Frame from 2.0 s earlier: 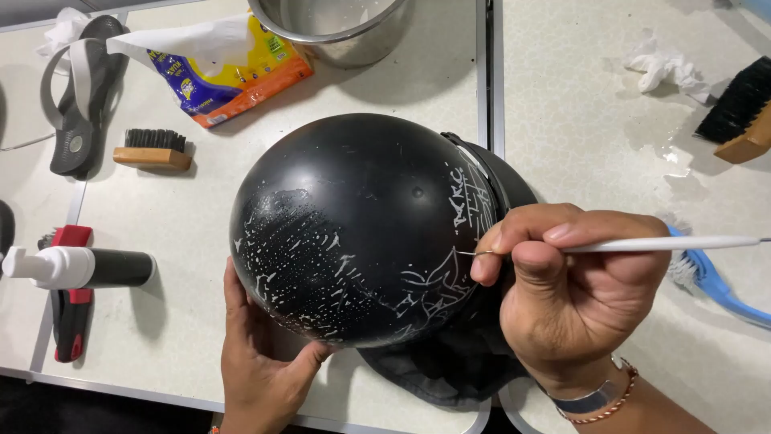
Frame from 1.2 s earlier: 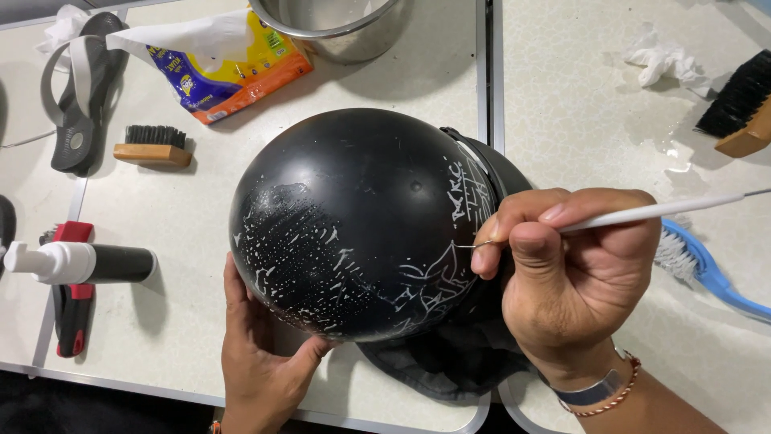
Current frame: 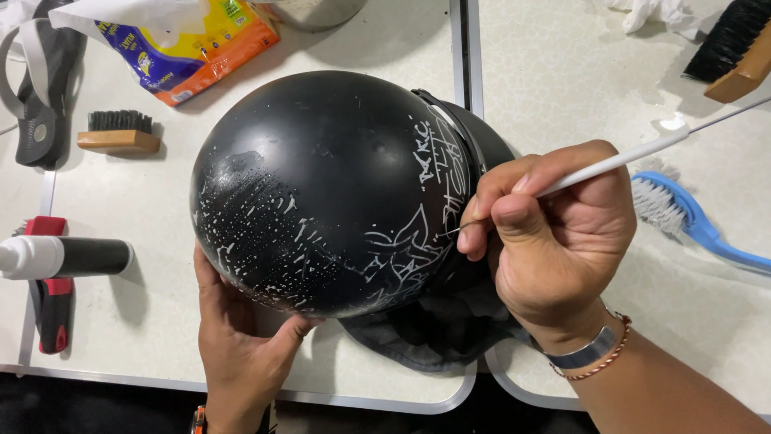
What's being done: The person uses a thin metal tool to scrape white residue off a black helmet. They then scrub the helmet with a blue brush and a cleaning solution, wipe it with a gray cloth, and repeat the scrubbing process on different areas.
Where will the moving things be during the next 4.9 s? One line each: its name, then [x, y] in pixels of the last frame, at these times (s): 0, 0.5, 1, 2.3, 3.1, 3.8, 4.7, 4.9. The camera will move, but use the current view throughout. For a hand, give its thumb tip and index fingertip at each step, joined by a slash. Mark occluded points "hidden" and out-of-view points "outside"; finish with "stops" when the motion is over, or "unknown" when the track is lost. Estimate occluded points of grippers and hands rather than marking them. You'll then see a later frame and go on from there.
black helmet with white markings: [339, 194] [338, 193] [337, 193] [333, 190] [335, 191] [336, 189] [348, 190] [356, 191]
thin metal pick with white handle: [596, 169] [595, 171] [594, 169] [594, 168] [594, 167] [598, 168] [583, 116] [575, 124]
right hand: [503, 189]/[527, 190] [499, 190]/[521, 193] [499, 188]/[520, 190] [498, 187]/[519, 191] [496, 187]/[518, 190] [496, 187]/[518, 191] [538, 127]/[538, 142] [550, 120]/[553, 131]

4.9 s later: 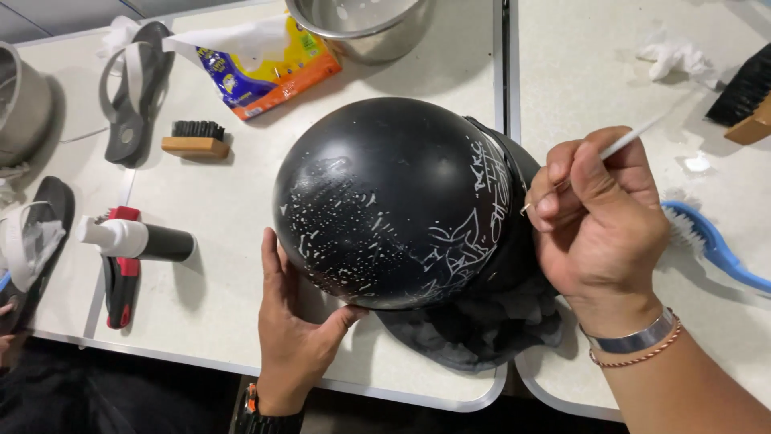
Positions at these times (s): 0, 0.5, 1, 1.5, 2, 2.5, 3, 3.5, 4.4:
thin metal pick with white handle: [606, 153] [610, 202] [532, 258] [534, 234] [572, 231] [614, 210] stops
left hand: [364, 306]/[266, 231] [372, 309]/[275, 227] [373, 310]/[275, 228] [371, 310]/[272, 228] [369, 309]/[276, 228] [369, 310]/[275, 226] [371, 307]/[282, 220] stops
right hand: [585, 149]/[587, 158] [556, 198]/[573, 195] [454, 246]/[483, 246] [464, 216]/[493, 223] [504, 213]/[528, 226] [579, 211]/[584, 211] [561, 217]/[571, 213] stops

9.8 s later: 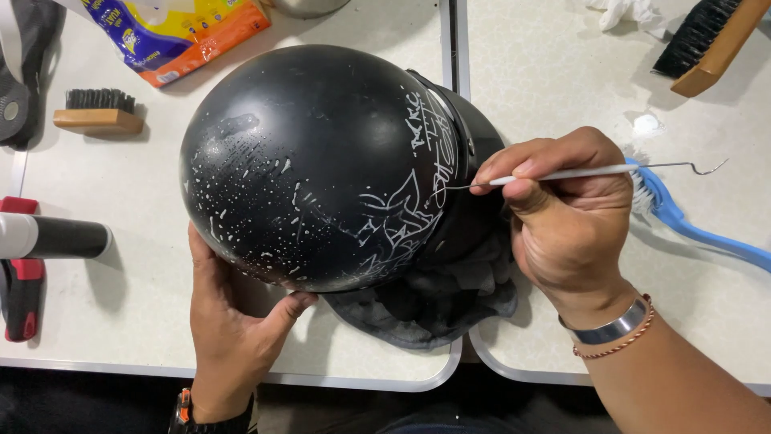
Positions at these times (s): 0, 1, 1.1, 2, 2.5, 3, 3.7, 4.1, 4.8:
thin metal pick with white handle: [566, 175] [609, 185] [604, 200] [595, 189] [590, 192] [590, 193] [585, 202] [578, 212] [573, 211]
right hand: [508, 182]/[526, 175] [534, 185]/[560, 184] [522, 199]/[549, 199] [512, 190]/[543, 189] [506, 197]/[537, 193] [501, 199]/[532, 196] [495, 204]/[523, 201] [489, 210]/[518, 206] [487, 209]/[516, 204]

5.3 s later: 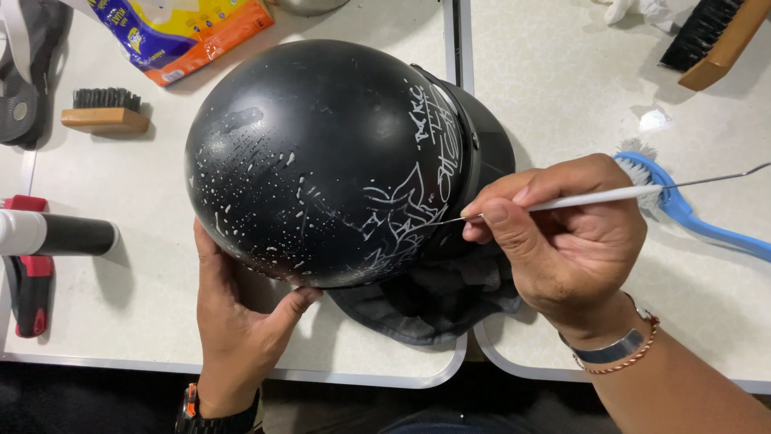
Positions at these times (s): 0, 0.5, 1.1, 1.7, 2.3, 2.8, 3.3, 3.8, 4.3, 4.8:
black helmet with white markings: [335, 164] [335, 163] [336, 163] [337, 162] [341, 162] [349, 162] [340, 166] [334, 167] [331, 169] [323, 174]
thin metal pick with white handle: [578, 200] [574, 197] [566, 199] [560, 199] [561, 199] [559, 244] [507, 238] [466, 220] [458, 203] [436, 171]
left hand: [317, 286]/[216, 193] [316, 285]/[215, 191] [315, 285]/[214, 189] [320, 284]/[217, 190] [318, 286]/[210, 194] [322, 286]/[198, 205] [317, 290]/[194, 205] stops
right hand: [490, 200]/[519, 196] [487, 202]/[513, 194] [480, 205]/[507, 198] [471, 209]/[501, 202] [472, 203]/[502, 200] [480, 244]/[511, 230] [426, 221]/[457, 215] [393, 194]/[426, 197] [387, 179]/[424, 186] [361, 153]/[398, 160]

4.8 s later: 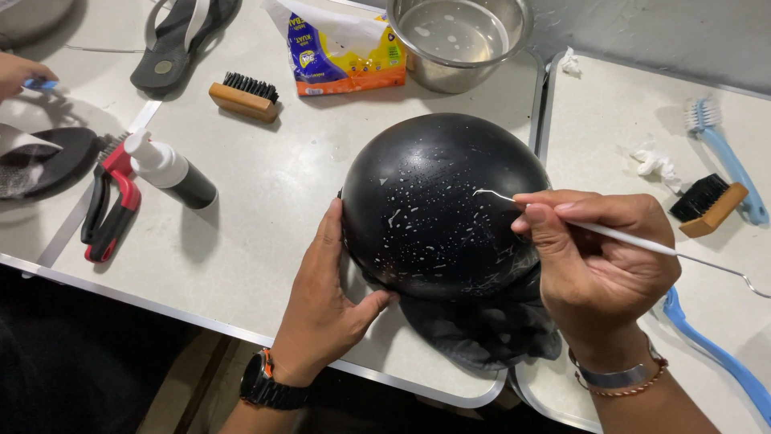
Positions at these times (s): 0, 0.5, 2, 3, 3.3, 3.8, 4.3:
thin metal pick with white handle: [602, 229] outside [680, 270] [680, 270] [680, 270] hidden hidden
blue brush with white bristles: [706, 345] [706, 345] [645, 275] [550, 249] [538, 246] [569, 234] [535, 214]
left hand: [394, 293]/[334, 199] [394, 294]/[332, 202] [348, 226]/[372, 204] [341, 235]/[381, 207] stops
right hand: [532, 203]/[563, 215] [756, 216]/[767, 212] [624, 275]/[620, 239] [542, 255]/[523, 208] [520, 246]/[494, 200] [572, 249]/[519, 193] [522, 212]/[470, 169]

